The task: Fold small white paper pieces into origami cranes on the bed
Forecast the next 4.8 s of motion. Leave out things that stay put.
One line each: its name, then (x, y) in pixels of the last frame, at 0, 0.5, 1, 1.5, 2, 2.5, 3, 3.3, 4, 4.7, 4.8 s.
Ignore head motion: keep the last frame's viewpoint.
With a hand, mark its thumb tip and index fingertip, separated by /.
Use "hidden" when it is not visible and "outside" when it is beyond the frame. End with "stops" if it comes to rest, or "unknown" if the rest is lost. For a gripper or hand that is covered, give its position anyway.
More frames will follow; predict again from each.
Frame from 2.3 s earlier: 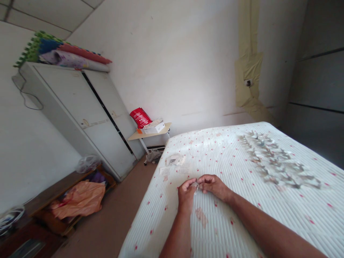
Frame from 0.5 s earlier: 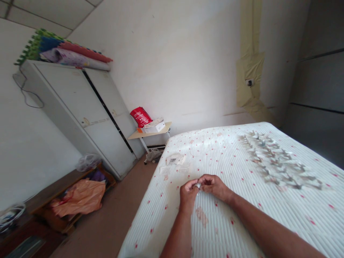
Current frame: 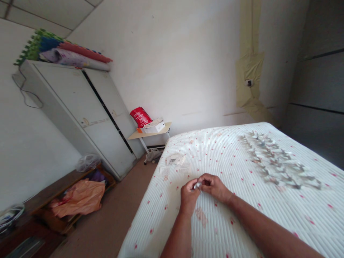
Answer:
left hand: (200, 188)/(200, 179) (200, 189)/(201, 179) (199, 184)/(200, 180) (197, 181)/(200, 183) (196, 183)/(199, 179) (196, 182)/(199, 180) (198, 187)/(199, 181) (196, 182)/(198, 179) (193, 179)/(197, 177) (196, 182)/(196, 179) (195, 182)/(196, 180)

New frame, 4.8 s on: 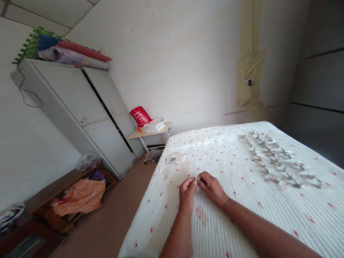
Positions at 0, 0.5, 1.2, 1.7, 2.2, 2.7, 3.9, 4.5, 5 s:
left hand: (195, 181)/(196, 179) (197, 183)/(198, 179) (198, 187)/(199, 178) (198, 187)/(199, 179) (197, 184)/(198, 179) (197, 184)/(199, 179) (199, 187)/(199, 179) (194, 182)/(197, 177) (200, 188)/(200, 178)

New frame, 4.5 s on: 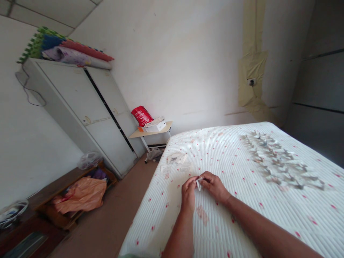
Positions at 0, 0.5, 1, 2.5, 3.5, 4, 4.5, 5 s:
left hand: (195, 181)/(198, 177) (201, 187)/(201, 178) (198, 184)/(199, 177) (199, 186)/(197, 175) (200, 187)/(195, 172) (200, 185)/(197, 174) (196, 188)/(201, 184) (196, 190)/(202, 184)
right hand: (201, 181)/(199, 182) (201, 181)/(200, 185) (201, 181)/(200, 183) (201, 181)/(203, 185) (202, 180)/(203, 182) (203, 179)/(205, 180) (205, 181)/(205, 183) (209, 182)/(205, 181)

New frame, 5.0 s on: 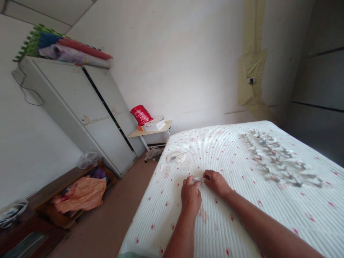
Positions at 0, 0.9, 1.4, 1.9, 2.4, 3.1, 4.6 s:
left hand: (195, 188)/(201, 183) (197, 189)/(203, 180) (197, 189)/(204, 180) (197, 188)/(205, 181) (197, 189)/(204, 182) (196, 191)/(204, 184) (198, 181)/(196, 179)

